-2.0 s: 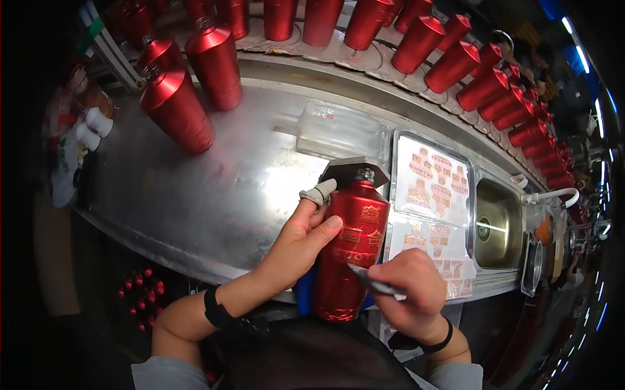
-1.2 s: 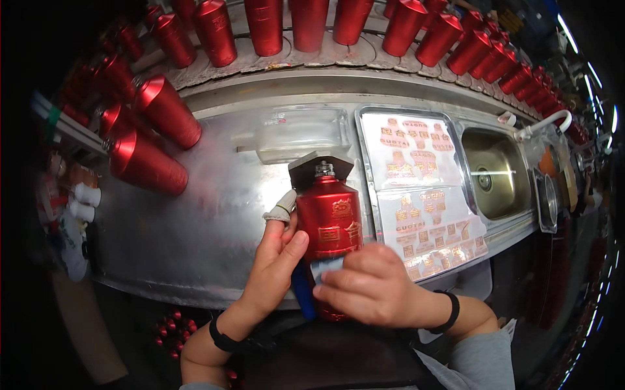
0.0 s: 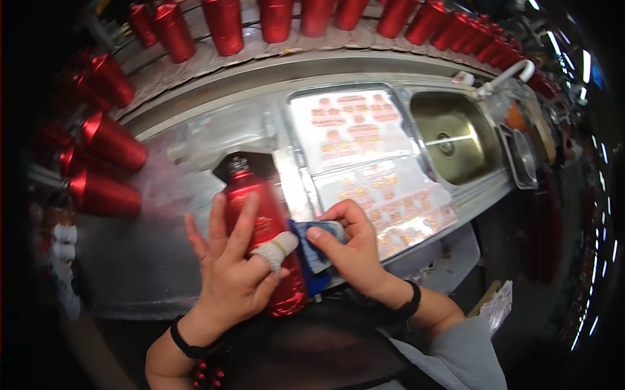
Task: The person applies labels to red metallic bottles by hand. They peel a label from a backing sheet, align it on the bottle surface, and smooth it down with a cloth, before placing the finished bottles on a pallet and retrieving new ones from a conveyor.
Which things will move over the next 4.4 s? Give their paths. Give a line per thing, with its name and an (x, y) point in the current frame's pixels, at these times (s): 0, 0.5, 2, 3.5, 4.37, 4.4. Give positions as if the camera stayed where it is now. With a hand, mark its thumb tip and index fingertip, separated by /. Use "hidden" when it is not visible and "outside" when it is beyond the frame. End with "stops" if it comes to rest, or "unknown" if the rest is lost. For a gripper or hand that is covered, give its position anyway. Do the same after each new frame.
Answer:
blue-grey smoothing cloth pad: (318, 242) (375, 232) (344, 303) hidden hidden hidden
left hand: (284, 267)/(279, 244) (221, 280)/(210, 241) (224, 287)/(226, 223) unknown
right hand: (311, 231)/(322, 220) (375, 211)/(375, 212) (309, 293)/(307, 288) (289, 291)/(308, 259) (298, 287)/(311, 255) (299, 285)/(311, 254)

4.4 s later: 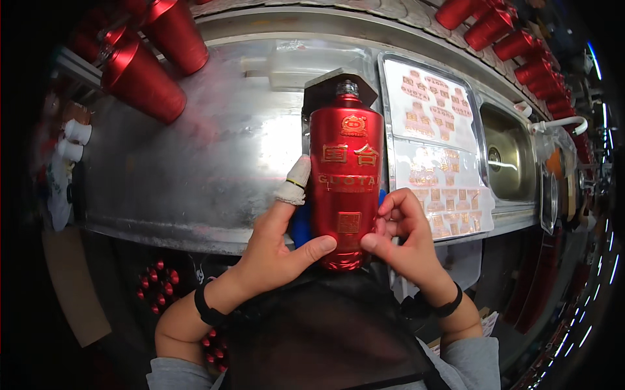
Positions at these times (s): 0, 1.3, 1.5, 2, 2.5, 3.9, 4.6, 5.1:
red metallic bottle: (346, 180) (339, 176) (340, 178) (342, 181) (342, 181) (342, 181) (353, 182) (320, 230)
blue-grey smoothing cloth pad: hidden (342, 248) (348, 254) (403, 245) (395, 249) (327, 256) hidden hidden
small square gold label: (349, 222) (343, 223) (345, 225) (348, 223) (348, 223) (348, 223) (362, 213) hidden
left hand: (335, 241)/(305, 162) (312, 240)/(303, 165) (317, 239)/(308, 166) (330, 269)/(339, 239) (317, 244)/(317, 211) (290, 263)/(293, 237) (346, 90)/(344, 112) (271, 136)/(283, 136)
right hand: (361, 240)/(381, 211) (350, 277)/(338, 268) (355, 278)/(344, 273) (395, 242)/(413, 226) (384, 248)/(400, 236) (337, 290)/(315, 275) (411, 230)/(403, 210) (356, 286)/(369, 236)

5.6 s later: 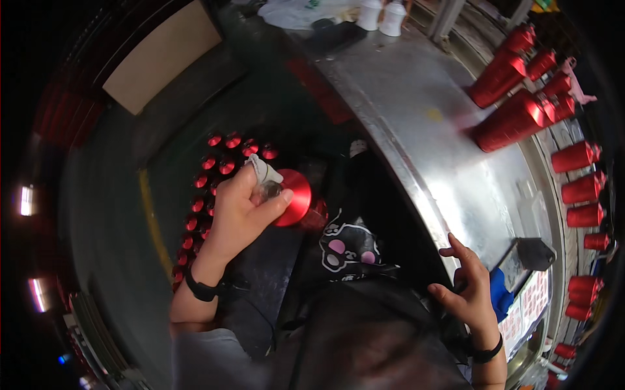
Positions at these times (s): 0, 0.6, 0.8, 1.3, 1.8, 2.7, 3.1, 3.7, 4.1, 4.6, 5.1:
red metallic bottle: (294, 201) (359, 226) (376, 216) (394, 219) (390, 205) (394, 203) (395, 207) (395, 207) (397, 209) (398, 213) (398, 206)
small square gold label: hidden (366, 264) (376, 253) (393, 250) (388, 233) (394, 230) (396, 231) (395, 232) (398, 234) stops
left hand: (283, 197)/(276, 184) (373, 155)/(371, 158) (398, 149)/(397, 160) (377, 218)/(384, 200) (370, 205)/(378, 190) (377, 193)/(377, 176) (402, 200)/(395, 188) (383, 224)/(375, 213) (376, 215)/(371, 207) (400, 211)/(398, 201) (417, 159)/(411, 162)
right hand: (432, 292)/(452, 236) (395, 170)/(391, 143) (402, 157)/(396, 142) (410, 161)/(406, 168) (403, 154)/(401, 161) (405, 152)/(404, 160) (401, 154)/(401, 162) (402, 156)/(401, 164) (404, 157)/(404, 164) (403, 163)/(403, 167) (415, 160)/(408, 155)

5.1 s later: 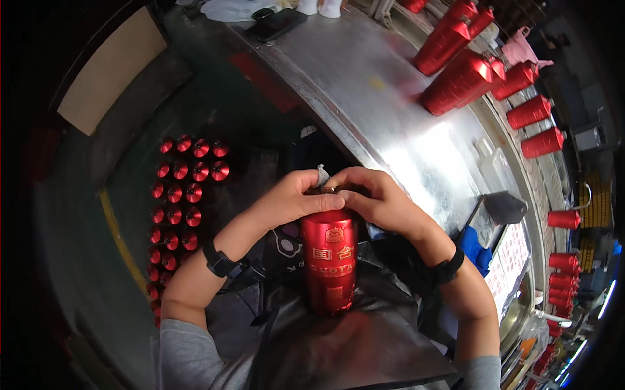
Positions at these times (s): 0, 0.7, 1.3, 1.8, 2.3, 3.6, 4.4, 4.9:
red metallic bottle: (330, 257) (197, 194) (214, 193) (208, 194) hidden hidden hidden hidden
red metallic bottle: (457, 83) (457, 83) (457, 83) (457, 83) (457, 83) (473, 255) (472, 246) (485, 246)
blue-grey smoothing cloth pad: hidden hidden hidden hidden hidden hidden (511, 279) (494, 297)
large clear label with gold lettering: hidden hidden hidden hidden hidden hidden (519, 253) (500, 277)
left hand: (341, 197)/(338, 195) (179, 183)/(175, 185) (212, 187)/(205, 188) (207, 189)/(189, 188) (452, 69)/(437, 18) (517, 253)/(508, 222) (502, 257)/(492, 215) (510, 257)/(495, 221)
right hand: (339, 200)/(330, 194) (384, 181)/(378, 173) (414, 214)/(409, 209) (408, 226)/(400, 218) (467, 261)/(459, 248) (458, 302)/(497, 272) (520, 266)/(522, 261) (497, 279)/(502, 271)

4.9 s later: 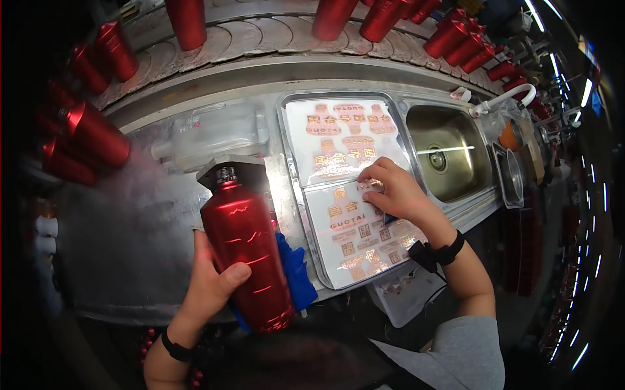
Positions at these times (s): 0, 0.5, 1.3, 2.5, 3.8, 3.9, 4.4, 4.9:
blue-grey smoothing cloth pad: (390, 216) (395, 199) hidden hidden hidden hidden hidden hidden
large clear label with gold lettering: (370, 191) (372, 182) (240, 236) (246, 237) (250, 235) (246, 238) stops
left hand: (249, 266)/(228, 217) (262, 265)/(237, 215) (226, 256)/(206, 210) (250, 264)/(215, 211) (233, 246)/(209, 197) (230, 242)/(212, 196) (232, 236)/(215, 193) (234, 219)/(222, 184)
right hand: (369, 197)/(367, 183) (373, 184)/(375, 178) (266, 247)/(276, 241) (239, 212)/(264, 185) (262, 240)/(274, 186) (260, 243)/(273, 187) (254, 232)/(272, 190) (244, 221)/(264, 189)

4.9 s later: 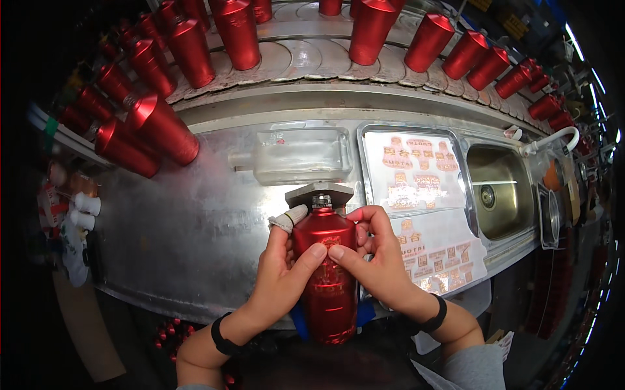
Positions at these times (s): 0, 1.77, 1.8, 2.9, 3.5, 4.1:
right hand: (331, 249)/(349, 220) (337, 238)/(347, 219) (336, 237)/(347, 218) (348, 258)/(352, 216) (346, 273)/(355, 219) (342, 286)/(356, 220)

